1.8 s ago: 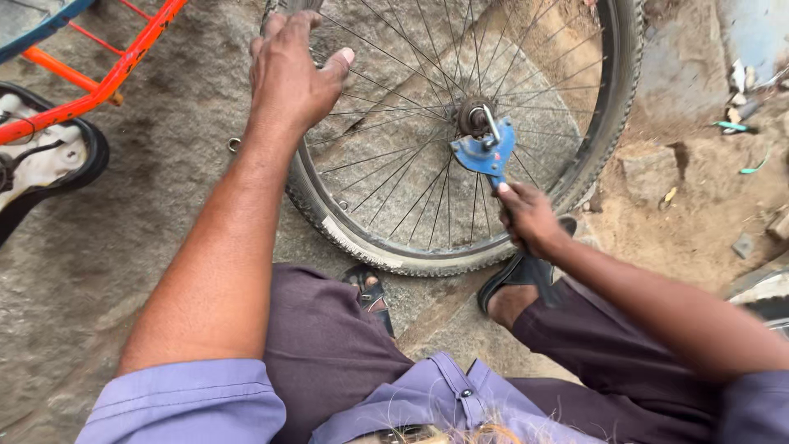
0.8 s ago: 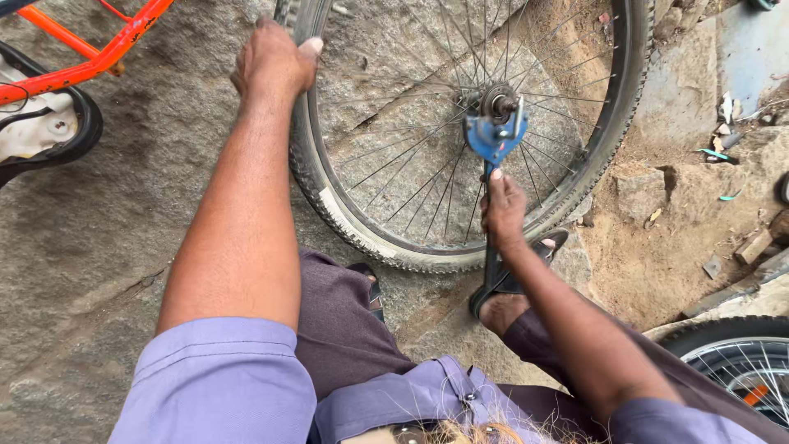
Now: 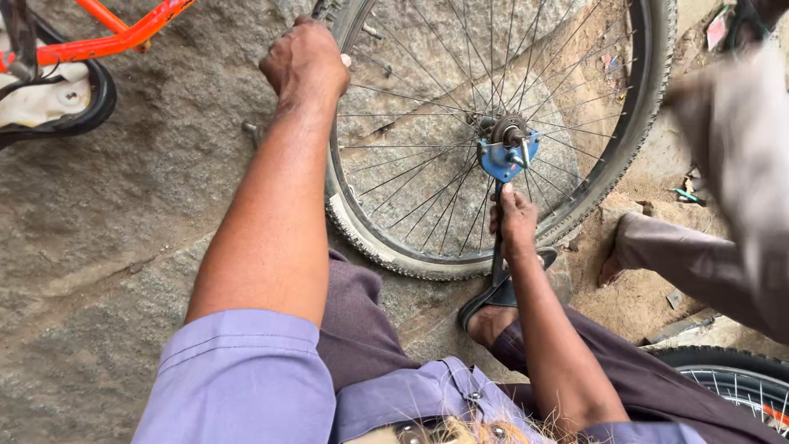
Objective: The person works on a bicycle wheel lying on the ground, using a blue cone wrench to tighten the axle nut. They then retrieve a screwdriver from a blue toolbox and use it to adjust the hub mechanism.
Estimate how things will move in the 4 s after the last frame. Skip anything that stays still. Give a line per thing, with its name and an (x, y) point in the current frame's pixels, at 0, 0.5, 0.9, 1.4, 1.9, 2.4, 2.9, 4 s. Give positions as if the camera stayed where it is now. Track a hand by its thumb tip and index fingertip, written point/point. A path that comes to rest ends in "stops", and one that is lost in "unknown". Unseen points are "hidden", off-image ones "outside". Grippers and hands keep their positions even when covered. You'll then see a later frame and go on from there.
blue wrench with long dark handle: (503, 180) (506, 177) (502, 180) (499, 180) (499, 175) (503, 171) (509, 162) (498, 165)
left hand: (328, 64)/(300, 37) (320, 67)/(298, 48) (321, 57)/(296, 31) (319, 50)/(302, 35) (322, 62)/(288, 30) (317, 49)/(299, 42) (315, 41)/(310, 48) (311, 27)/(310, 48)
right hand: (507, 187)/(494, 200) (546, 159)/(514, 182) (554, 158)/(546, 152) (521, 163)/(525, 149) (547, 166)/(573, 164) (490, 203)/(515, 200) (507, 192)/(516, 213) (491, 184)/(498, 209)

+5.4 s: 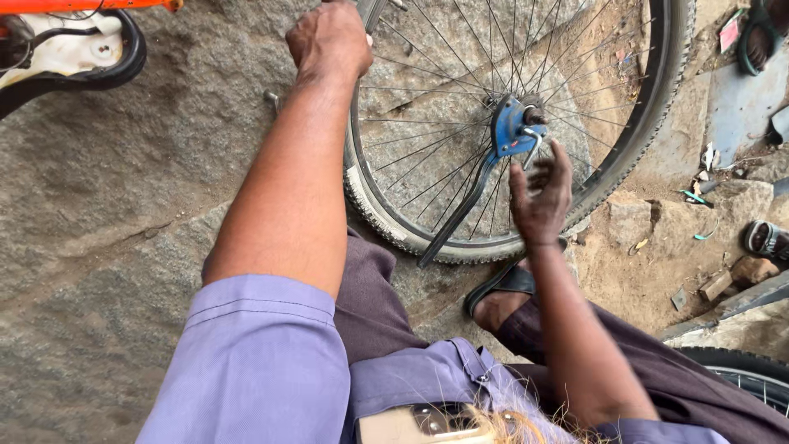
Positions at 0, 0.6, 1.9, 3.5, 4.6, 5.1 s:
blue wrench with long dark handle: (496, 155) (496, 159) (492, 160) (556, 71) (533, 127) (561, 138)
left hand: (348, 52)/(332, 30) (350, 56)/outside (335, 31)/(333, 33) (355, 43)/(323, 13) (330, 34)/(326, 31) (351, 44)/(343, 29)
right hand: (512, 168)/(541, 147) (526, 103)/(542, 133) (504, 164)/(531, 146) (590, 6)/(596, 11) (563, 119)/(537, 143) (616, 117)/(618, 89)

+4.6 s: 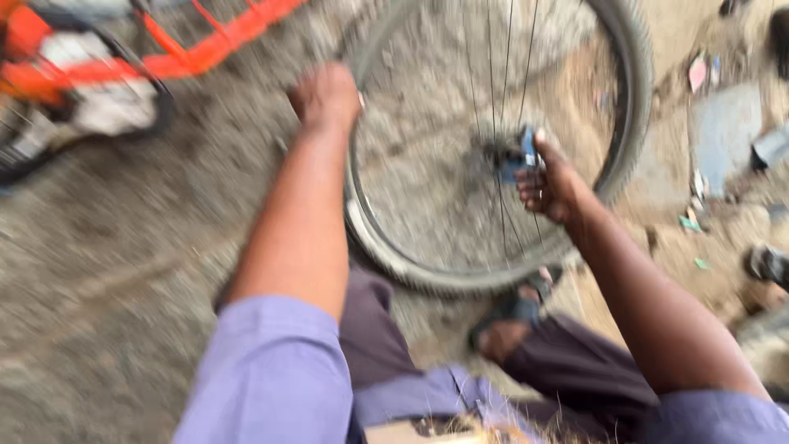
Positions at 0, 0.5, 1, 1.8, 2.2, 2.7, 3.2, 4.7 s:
blue wrench with long dark handle: (525, 158) (551, 165) (536, 155) (537, 161) (528, 157) (536, 163) (543, 164) (552, 211)
spoked bicycle wheel with grey tyre: (496, 138) (519, 139) (514, 139) (516, 137) (516, 136) (512, 138) (519, 134) (510, 138)
left hand: (345, 90)/(342, 88) (362, 97)/(355, 86) (359, 99)/(354, 88) (358, 98)/(352, 88) (359, 100)/(349, 88) (367, 99)/(353, 86) stops
right hand: (551, 150)/(531, 172) (596, 145)/(595, 121) (553, 178)/(524, 163) (571, 158)/(569, 149) (541, 161)/(528, 155) (520, 181)/(521, 190) (556, 158)/(578, 147) (563, 190)/(568, 207)

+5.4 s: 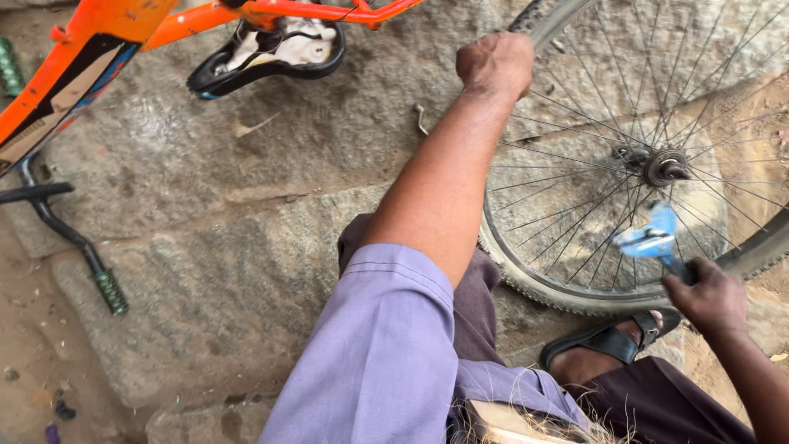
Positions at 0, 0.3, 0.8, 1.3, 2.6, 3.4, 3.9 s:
blue wrench with long dark handle: (661, 249) (530, 241) (448, 230) (435, 221) stops
spoked bicycle wheel with grey tyre: (647, 154) (655, 153) (672, 161) (670, 174) (658, 168) stops
dark metal hub ring: (666, 168) (666, 168) (666, 168) (663, 189) (666, 184) stops
left hand: (515, 75)/(511, 65) (503, 78)/(502, 63) (507, 101)/(485, 80) (518, 112)/(499, 76) (515, 105)/(491, 81) (516, 108)/(493, 86) (519, 107)/(496, 87)
right hand: (665, 281)/(691, 280) (542, 260)/(556, 253) (487, 242)/(495, 240) (685, 194)/(668, 198) (639, 192)/(668, 186) (636, 182)/(667, 201) (646, 193)/(676, 166)

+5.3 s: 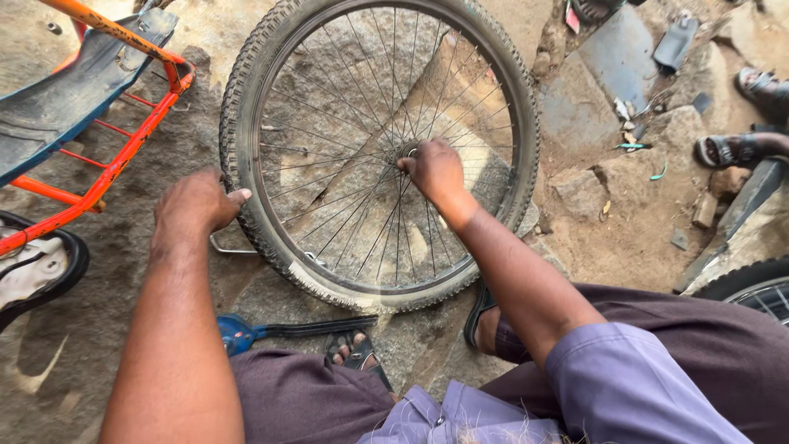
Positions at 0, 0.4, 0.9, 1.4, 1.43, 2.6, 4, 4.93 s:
dark metal hub ring: (412, 155) (409, 151) (411, 147) (409, 146) (408, 146) (406, 143) (406, 142) (429, 131)
right hand: (398, 166)/(414, 153) (400, 170)/(414, 149) (403, 159)/(418, 147) (397, 152)/(418, 147) (397, 151)/(418, 147) (394, 156)/(416, 142) (394, 151)/(421, 143) (406, 146)/(422, 125)

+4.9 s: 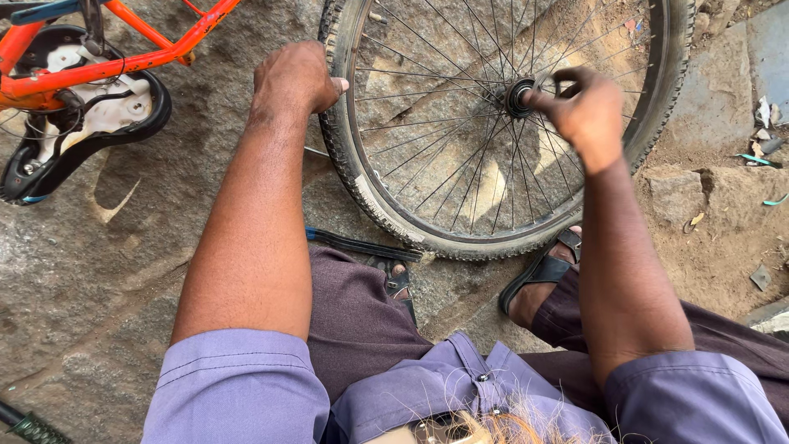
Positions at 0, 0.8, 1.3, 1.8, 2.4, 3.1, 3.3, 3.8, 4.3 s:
spoked bicycle wheel with grey tyre: (508, 91) (514, 89) (552, 103) stops
dark metal hub ring: (563, 86) (621, 151) (651, 184) (592, 215) (594, 224) (589, 214) (589, 214) (590, 213) hidden
left hand: (346, 88)/(314, 74) (339, 94)/(314, 69) (326, 85)/(307, 65) (329, 89)/(306, 66) (324, 87)/(300, 55) (322, 87)/(301, 56) (322, 89)/(302, 60) (328, 90)/(304, 59) (328, 88)/(305, 59)
right hand: (530, 96)/(557, 77) (637, 38)/(617, 40) (667, 169)/(658, 171) (605, 210)/(597, 208) (614, 216)/(608, 218) (616, 217)/(607, 211) (612, 217)/(610, 225) (597, 193)/(597, 201) (572, 220)/(573, 216)

